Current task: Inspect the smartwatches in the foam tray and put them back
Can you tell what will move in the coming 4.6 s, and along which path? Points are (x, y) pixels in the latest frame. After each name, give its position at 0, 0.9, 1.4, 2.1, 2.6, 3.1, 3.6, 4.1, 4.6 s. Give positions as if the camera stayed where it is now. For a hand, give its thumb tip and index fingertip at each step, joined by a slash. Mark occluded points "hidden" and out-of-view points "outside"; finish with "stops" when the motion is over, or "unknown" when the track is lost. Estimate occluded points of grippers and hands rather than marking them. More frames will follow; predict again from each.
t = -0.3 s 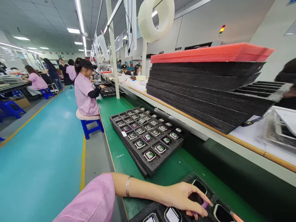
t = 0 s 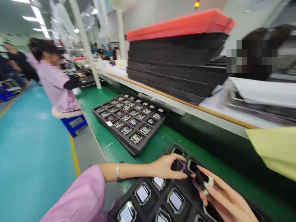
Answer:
purple smartwatch: (179, 165) (177, 175) (176, 172) (176, 172) (176, 173) (178, 172) (181, 174) (181, 176) (183, 176)
silver smartwatch: hidden (206, 195) (204, 193) (203, 195) (201, 194) (203, 193) (205, 193) (204, 193) (201, 192)
left hand: (187, 179)/(186, 162) (180, 181)/(188, 173) (180, 181)/(187, 171) (180, 181)/(187, 173) (181, 182)/(187, 173) (186, 182)/(186, 167) (182, 179)/(188, 170) (183, 183)/(189, 173) (187, 181)/(190, 171)

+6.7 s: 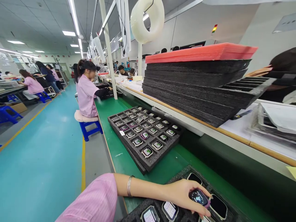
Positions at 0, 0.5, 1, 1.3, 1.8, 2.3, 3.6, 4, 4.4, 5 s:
purple smartwatch: (199, 198) (197, 199) (197, 212) (198, 211) (196, 212) (195, 210) outside (209, 221) stops
left hand: outside/(214, 199) (208, 220)/(209, 200) outside/(210, 210) outside/(211, 212) (199, 221)/(210, 212) (198, 219)/(209, 210) outside/(207, 214) outside/(213, 211) outside/(216, 217) outside/(214, 217)

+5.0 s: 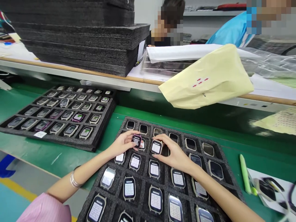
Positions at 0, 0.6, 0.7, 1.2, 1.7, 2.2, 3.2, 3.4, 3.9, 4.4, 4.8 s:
purple smartwatch: (136, 141) (136, 141) (136, 140) (127, 137) hidden hidden (125, 142) stops
silver smartwatch: (173, 159) (173, 159) (173, 159) (173, 159) (189, 172) (206, 186) (193, 156) (191, 157) (190, 158) (196, 173) (205, 177)
silver smartwatch: (195, 161) (195, 161) (195, 161) (196, 164) (191, 170) (206, 156) (202, 159) (201, 160) (199, 161) (205, 170) (209, 173)
left hand: (139, 144)/(141, 134) (139, 142)/(140, 134) (139, 142)/(140, 133) (130, 143)/(132, 132) unknown
right hand: (155, 154)/(152, 141) (166, 144)/(161, 136) (171, 143)/(167, 138) (196, 160)/(192, 158) (193, 175)/(195, 169) (224, 167)/(210, 158) (217, 165)/(200, 147) (217, 166)/(199, 148) (212, 168)/(198, 151) (226, 186)/(201, 158) (231, 193)/(204, 162)

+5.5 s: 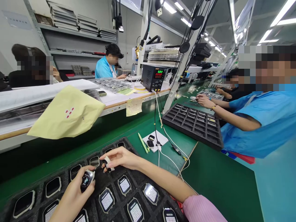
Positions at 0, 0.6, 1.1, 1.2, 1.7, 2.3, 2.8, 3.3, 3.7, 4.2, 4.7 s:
silver smartwatch: (87, 179) (91, 176) (91, 169) (91, 168) (92, 170) (92, 171) (93, 171) (95, 169) (97, 173) (101, 177) (101, 177)
silver smartwatch: (107, 163) (104, 165) (106, 158) (106, 158) (108, 160) (115, 160) (116, 166) stops
silver smartwatch: hidden hidden hidden hidden hidden hidden (122, 156) (125, 154) (122, 147) (132, 136) (135, 135)
silver smartwatch: (121, 145) (121, 145) (121, 145) (121, 145) (121, 145) (121, 145) (121, 145) (121, 145) (121, 145) (121, 143) (118, 140)
left hand: (95, 178)/(94, 168) (98, 176)/(96, 165) (89, 174)/(92, 159) (90, 174)/(92, 159) (92, 174)/(94, 160) (95, 169)/(95, 161) (97, 171)/(95, 161) (101, 176)/(97, 160) (109, 169)/(105, 156) (124, 143)/(122, 145) (124, 139)/(122, 143)
right hand: (109, 167)/(101, 159) (106, 169)/(98, 160) (104, 158)/(98, 151) (103, 159)/(98, 151) (103, 161)/(98, 152) (110, 163)/(107, 158) (113, 152)/(114, 154) (121, 155)/(123, 153) (120, 146)/(122, 146) (129, 133)/(126, 135) (133, 131)/(128, 130)

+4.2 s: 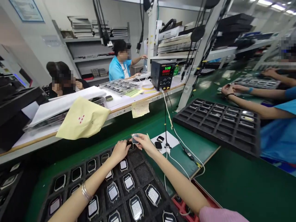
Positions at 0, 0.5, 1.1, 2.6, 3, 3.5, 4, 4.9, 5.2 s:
silver smartwatch: (135, 139) (137, 138) (127, 141) (127, 154) (127, 155) (127, 156) (124, 150) (120, 150) (121, 153)
silver smartwatch: (129, 144) (125, 141) (112, 153) (109, 168) (109, 169) (110, 169) (113, 159) (111, 159) (110, 163)
left hand: (131, 143)/(129, 145) (130, 140)/(129, 144) (117, 155)/(116, 146) (115, 167)/(115, 156) (115, 167)/(115, 156) (117, 166)/(116, 158) (117, 161)/(116, 153) (116, 161)/(114, 152) (116, 162)/(115, 155)
right hand: (133, 136)/(132, 136) (136, 134)/(133, 132) (129, 140)/(125, 134) (130, 155)/(122, 148) (130, 156)/(121, 150) (130, 157)/(121, 151) (126, 151)/(121, 146) (123, 149)/(119, 140) (125, 153)/(120, 147)

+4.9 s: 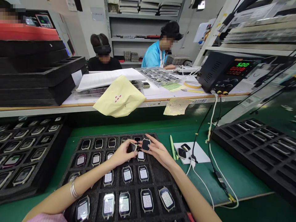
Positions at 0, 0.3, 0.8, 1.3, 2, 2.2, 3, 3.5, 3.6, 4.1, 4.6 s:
silver smartwatch: (146, 144) (147, 149) (149, 151) (148, 151) (149, 150) (149, 148) (147, 145) stops
left hand: (138, 153)/(137, 143) (138, 154)/(137, 146) (140, 157)/(137, 147) (140, 156)/(137, 148) (138, 154)/(137, 147) (136, 154)/(138, 147) (133, 151)/(136, 141) (132, 150)/(134, 140) (132, 150)/(135, 140) (132, 150)/(135, 141) (133, 148)/(132, 136)
right hand: (150, 145)/(146, 134) (151, 150)/(145, 141) (152, 152)/(145, 142) (152, 152)/(144, 143) (152, 151)/(146, 142) (152, 149)/(147, 140) (149, 143)/(145, 136) (148, 142)/(145, 136) (149, 143)/(145, 136) (149, 145)/(145, 139) (149, 145)/(143, 138)

